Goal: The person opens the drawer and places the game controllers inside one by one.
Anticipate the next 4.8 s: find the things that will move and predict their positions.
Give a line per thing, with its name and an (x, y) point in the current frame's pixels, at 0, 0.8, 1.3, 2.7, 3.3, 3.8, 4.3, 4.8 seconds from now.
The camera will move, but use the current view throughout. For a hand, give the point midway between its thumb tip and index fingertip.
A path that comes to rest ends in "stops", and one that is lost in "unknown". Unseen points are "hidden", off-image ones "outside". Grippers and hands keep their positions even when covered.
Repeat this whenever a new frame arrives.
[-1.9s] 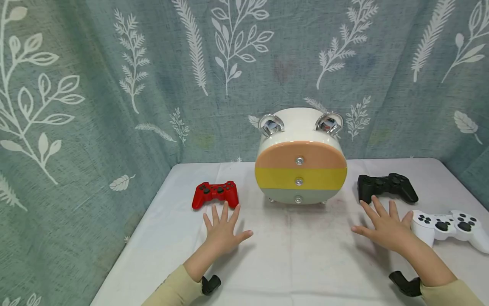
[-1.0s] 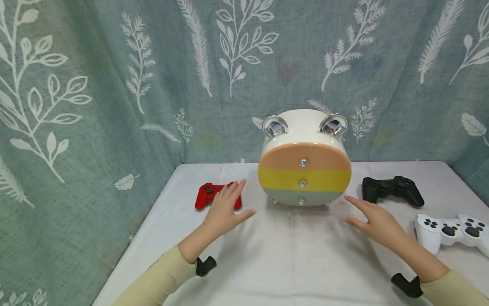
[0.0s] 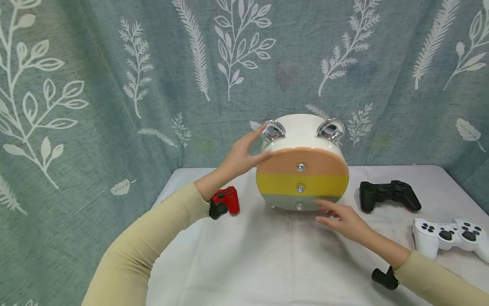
gray-green drawer: (300, 203) (300, 203) (300, 203) (300, 202) (301, 206) (302, 211) (303, 216) (303, 220)
left hand: (261, 138) (272, 127) stops
right hand: (306, 210) (297, 206) (290, 205) (285, 208) (286, 215) (287, 224) (287, 234) (288, 245)

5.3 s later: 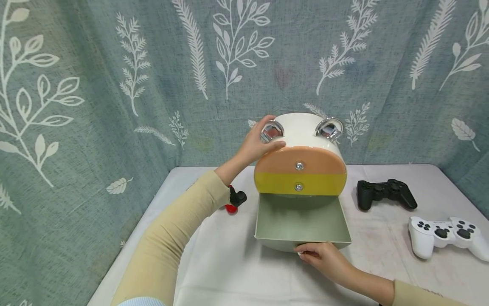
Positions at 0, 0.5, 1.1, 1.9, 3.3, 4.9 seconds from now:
right hand: (288, 255) (288, 264) (288, 266) (322, 210) (435, 200) (427, 230)

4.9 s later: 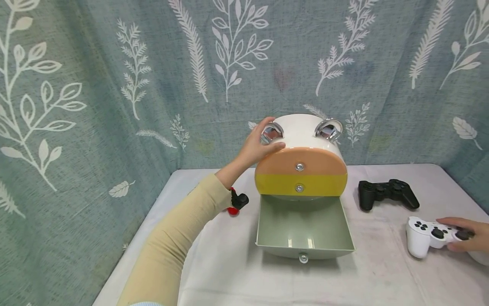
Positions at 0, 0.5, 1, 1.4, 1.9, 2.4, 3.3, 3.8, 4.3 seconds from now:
white game controller: (448, 235) (428, 219) (416, 206) (401, 202) (367, 200) (337, 203) (309, 211) (305, 218) (303, 224)
right hand: (430, 230) (413, 217) (403, 204) (388, 200) (354, 198) (325, 198) (297, 209) (294, 216) (292, 221)

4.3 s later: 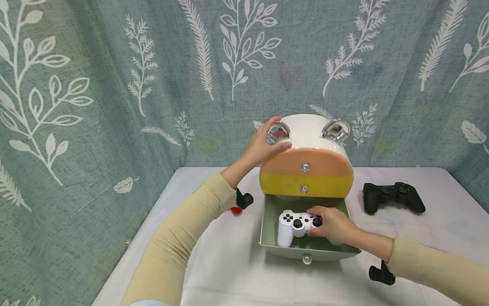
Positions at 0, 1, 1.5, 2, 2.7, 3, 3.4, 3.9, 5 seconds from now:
gray-green drawer: (308, 238) (308, 238) (308, 238) (308, 238) (308, 238) (308, 238) (308, 238) (308, 238) (312, 229)
right hand: (297, 222) (295, 221) (296, 222) (299, 221) (300, 228) (300, 247) (297, 272) (295, 268) (293, 248)

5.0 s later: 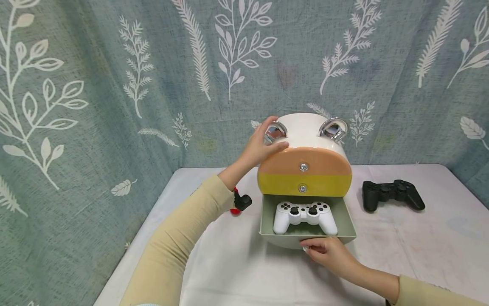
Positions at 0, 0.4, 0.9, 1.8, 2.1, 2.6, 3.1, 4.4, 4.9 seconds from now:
gray-green drawer: (306, 230) (305, 224) (305, 216) (304, 207) (303, 205) stops
right hand: (292, 248) (290, 239) (288, 228) (288, 216) (289, 212) (289, 208) (288, 206) (289, 189) (288, 189)

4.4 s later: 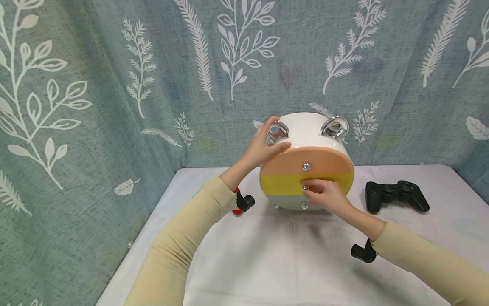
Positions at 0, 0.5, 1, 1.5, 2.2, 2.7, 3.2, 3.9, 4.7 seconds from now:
yellow drawer: (306, 184) (307, 185) (306, 187) (307, 191) (309, 196) (310, 199) (311, 201) (313, 205) (312, 209)
right hand: (292, 189) (291, 189) (291, 192) (291, 200) (293, 211) (295, 218) (296, 224) (298, 231) (296, 241)

